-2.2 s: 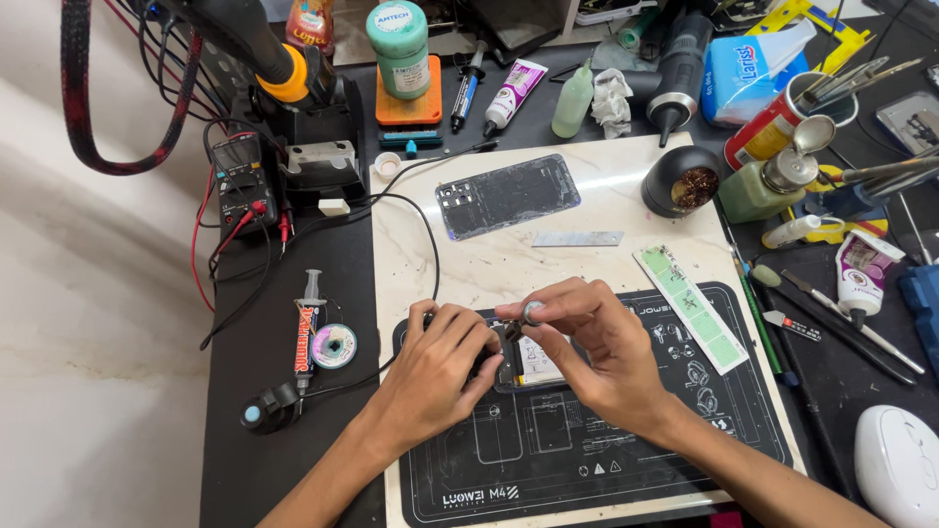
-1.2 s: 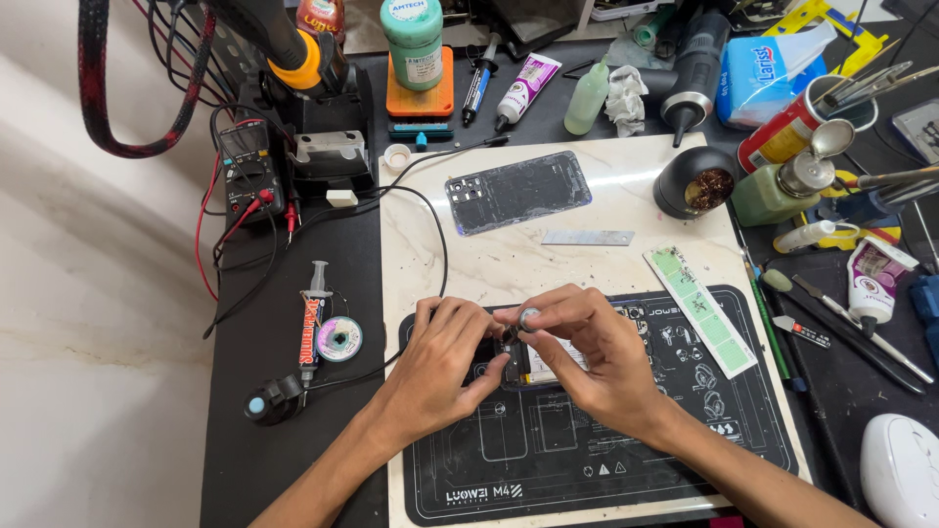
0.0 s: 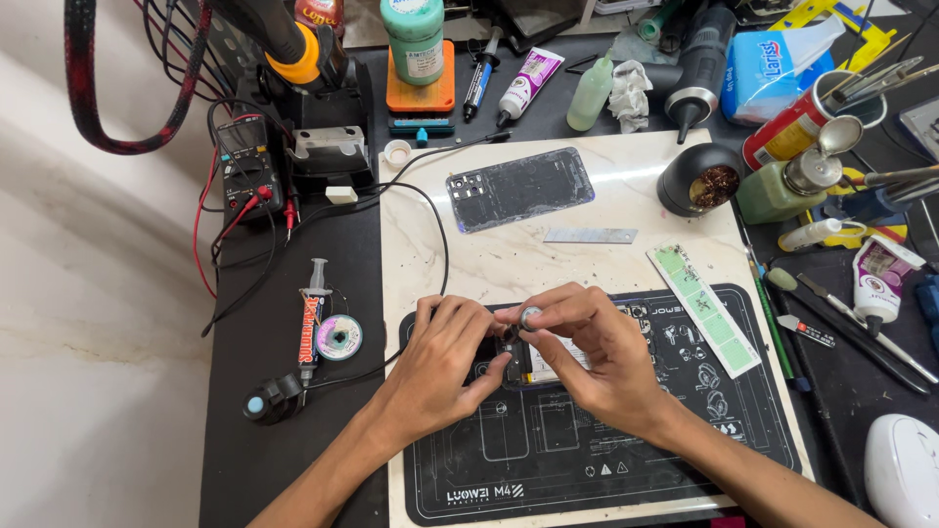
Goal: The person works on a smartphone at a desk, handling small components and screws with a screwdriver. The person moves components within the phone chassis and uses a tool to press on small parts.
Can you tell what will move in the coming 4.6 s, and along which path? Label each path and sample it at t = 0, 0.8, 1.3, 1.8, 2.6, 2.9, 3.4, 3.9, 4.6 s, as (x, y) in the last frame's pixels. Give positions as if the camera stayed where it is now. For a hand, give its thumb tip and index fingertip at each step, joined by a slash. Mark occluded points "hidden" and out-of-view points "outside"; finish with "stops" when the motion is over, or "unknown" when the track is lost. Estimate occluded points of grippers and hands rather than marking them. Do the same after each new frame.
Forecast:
blue smartphone with open back: (525, 362) (525, 361) (555, 349) (572, 331) (580, 341) (576, 346) (591, 382) (614, 430) (572, 368)
precision screwdriver with silver cap: (521, 324) (519, 329) (611, 306) (799, 310) (784, 303) (791, 312) (805, 329) stops
left hand: (505, 363)/(498, 332) (505, 365)/(501, 328) (504, 348)/(502, 336) (695, 309)/(697, 300) (596, 394)/(599, 294) (576, 399)/(589, 312) (576, 401)/(578, 371) (541, 404)/(592, 417) (558, 339)/(596, 348)
right hand: (534, 341)/(535, 323) (533, 347)/(532, 329) (614, 325)/(631, 295) (766, 305)/(780, 277) (762, 299)/(773, 269) (711, 328)/(715, 296) (659, 403)/(646, 367) (663, 481)/(668, 432) (700, 391)/(644, 329)

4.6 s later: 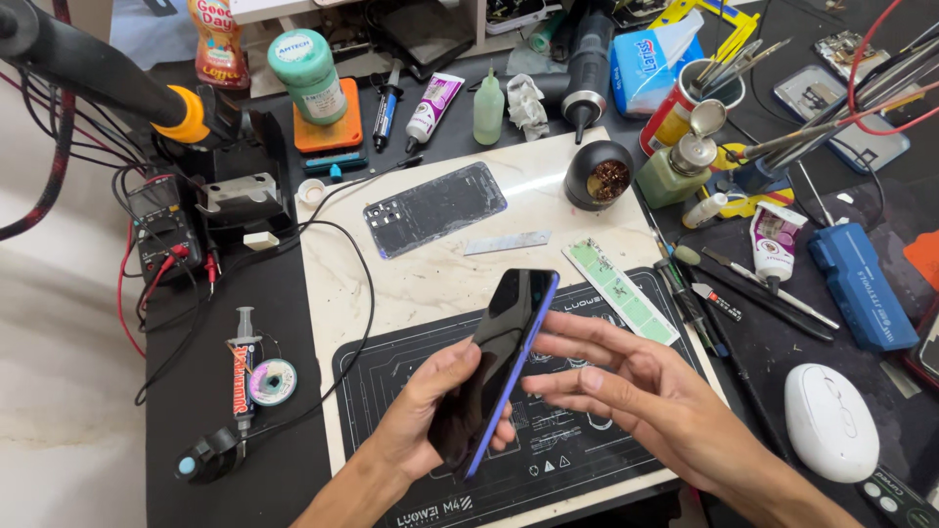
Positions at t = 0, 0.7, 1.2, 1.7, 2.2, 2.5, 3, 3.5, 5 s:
blue smartphone with open back: (494, 371) (495, 368) (513, 389) (527, 411) (536, 422) (535, 427) (540, 429) (534, 423) (517, 394)
left hand: (469, 346)/(510, 348) (468, 342)/(512, 341) (487, 374)/(520, 325) (497, 397)/(539, 364) (508, 425)/(530, 370) (510, 440)/(512, 372) (515, 436)/(523, 377) (513, 428)/(523, 364) (494, 382)/(518, 334)
right hand: (587, 373)/(544, 322) (565, 390)/(529, 340) (582, 397)/(560, 390) (594, 427)/(597, 418) (605, 441)/(605, 437) (606, 450)/(610, 440) (609, 458)/(624, 439) (604, 453)/(615, 432) (573, 409)/(567, 393)

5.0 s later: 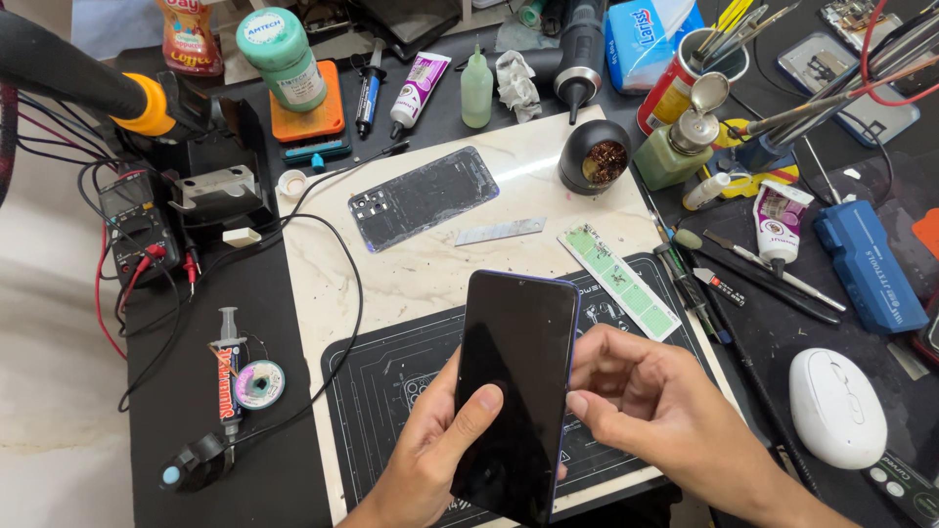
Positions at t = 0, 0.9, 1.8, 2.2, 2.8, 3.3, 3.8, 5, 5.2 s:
blue smartphone with open back: (515, 395) (497, 391) (501, 363) (490, 389) (505, 359) (555, 417) (522, 443) (473, 429) (459, 420)
left hand: (491, 386)/(516, 332) (472, 359)/(519, 354) (473, 388)/(450, 336) (476, 432)/(471, 400) (447, 388)/(439, 354) (562, 476)/(517, 363) (565, 486)/(521, 384) (504, 485)/(535, 353) (489, 474)/(519, 340)
right hand: (574, 411)/(567, 393) (593, 350)/(552, 329) (568, 371)/(554, 349) (546, 366)/(543, 346) (565, 379)/(568, 351) (558, 430)/(564, 395) (551, 499)/(539, 427) (571, 441)/(540, 430) (556, 411)/(532, 409)

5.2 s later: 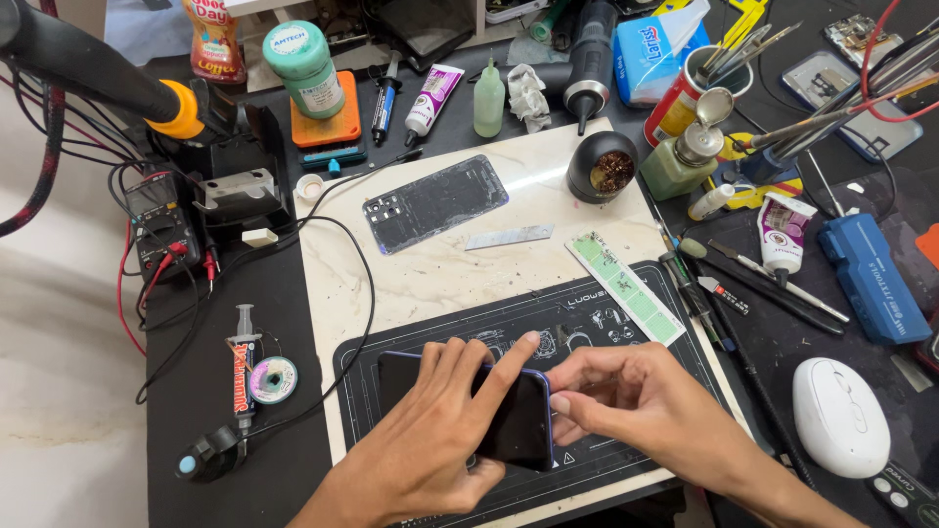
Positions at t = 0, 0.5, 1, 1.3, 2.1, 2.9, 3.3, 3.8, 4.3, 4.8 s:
blue smartphone with open back: (467, 409) (458, 400) (452, 385) (475, 368) (492, 337) (485, 335) (497, 338) (493, 342) (419, 359) (411, 364)
SIM card tray: hidden hidden hidden hidden (577, 313) (608, 288) (630, 290) (630, 294) (556, 237) (449, 201)
left hand: (494, 463)/(527, 333) (486, 460)/(517, 329) (482, 423)/(516, 309) (504, 403)/(536, 293) (526, 384)/(538, 262) (521, 382)/(530, 261) (526, 389)/(548, 270) (526, 395)/(548, 275) (459, 407)/(461, 284) (464, 403)/(444, 282)
right hand: (561, 403)/(538, 401) (556, 388)/(535, 385) (555, 364)/(540, 355) (568, 348)/(561, 336) (583, 304)/(573, 298) (617, 282)/(596, 277) (642, 275)/(636, 275) (644, 298)/(647, 272) (568, 245)/(584, 234) (458, 197)/(473, 196)

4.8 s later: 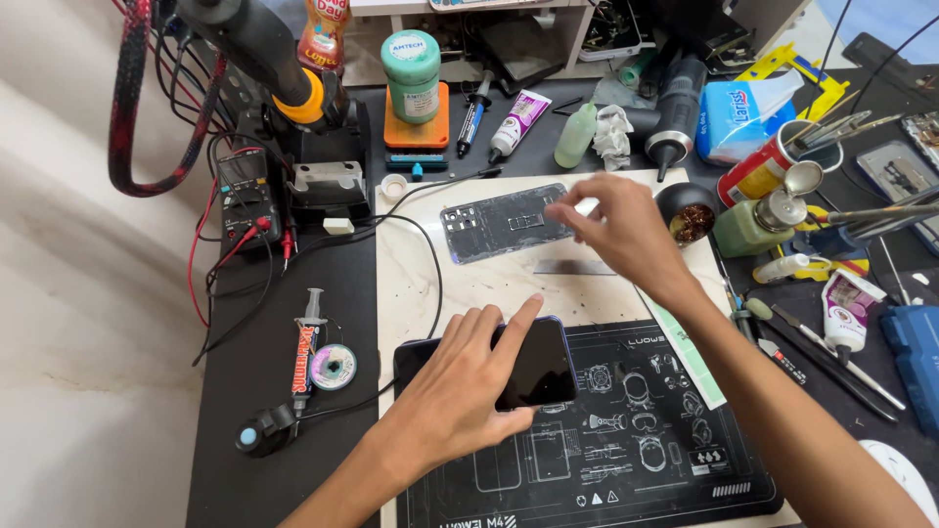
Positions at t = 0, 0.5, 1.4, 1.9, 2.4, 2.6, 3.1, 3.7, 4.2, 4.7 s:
blue smartphone with open back: (486, 370) (533, 381) (527, 385) (528, 394) (529, 407) (527, 408) (544, 399) (587, 323) (537, 343) (543, 354)
left hand: (531, 418)/(532, 295) (588, 445)/(585, 314) (579, 452)/(600, 331) (573, 466)/(606, 351) (559, 484)/(608, 380) (556, 488)/(607, 388) (546, 464)/(623, 396) (570, 349)/(526, 238) (536, 321)/(490, 262) (548, 332)/(497, 272)
right hand: (548, 214)/(561, 216) (626, 404)/(596, 359) (619, 400)/(600, 381) (628, 411)/(613, 403) (624, 425)/(614, 432) (625, 435)/(626, 443) (633, 452)/(631, 456) (662, 426)/(621, 384) (579, 418)/(570, 404) (581, 405)/(579, 418)

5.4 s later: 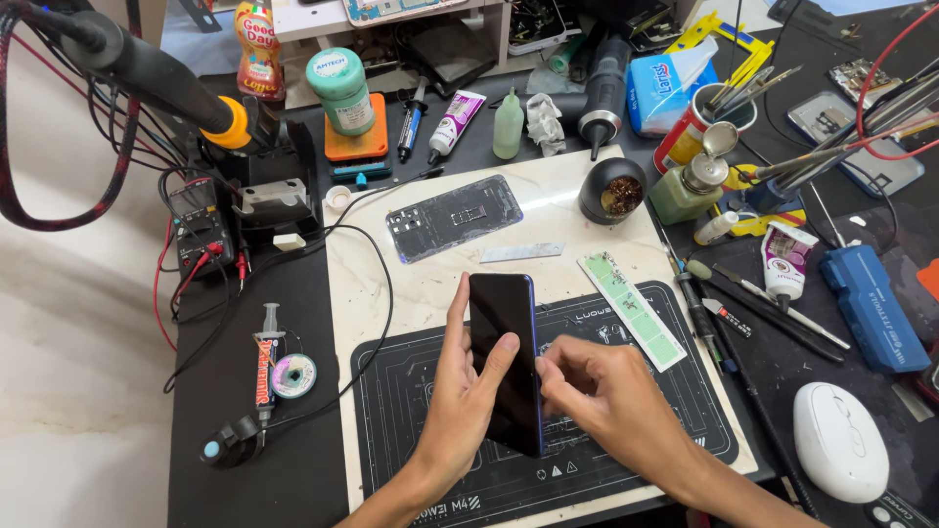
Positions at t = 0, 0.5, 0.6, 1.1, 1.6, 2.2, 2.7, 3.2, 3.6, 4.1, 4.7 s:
blue smartphone with open back: (506, 364) (518, 372) (520, 369) (526, 359) (518, 357) (510, 362) (477, 398) (496, 394) (514, 352) (506, 361) (490, 358)
left hand: (515, 339)/(465, 274) (533, 357)/(483, 280) (541, 366)/(484, 278) (556, 392)/(489, 274) (536, 401)/(499, 281) (517, 407)/(507, 284) (441, 370)/(543, 322) (482, 399)/(550, 318) (527, 398)/(489, 271) (507, 389)/(480, 293) (493, 396)/(476, 295)
right hand: (538, 369)/(547, 392) (562, 347)/(552, 333) (571, 342)/(559, 288) (583, 331)/(561, 310) (582, 342)/(564, 335) (578, 361)/(566, 356) (589, 360)/(568, 353) (583, 365)/(564, 351) (572, 347)/(544, 313) (564, 352)/(541, 331) (551, 350)/(529, 337)

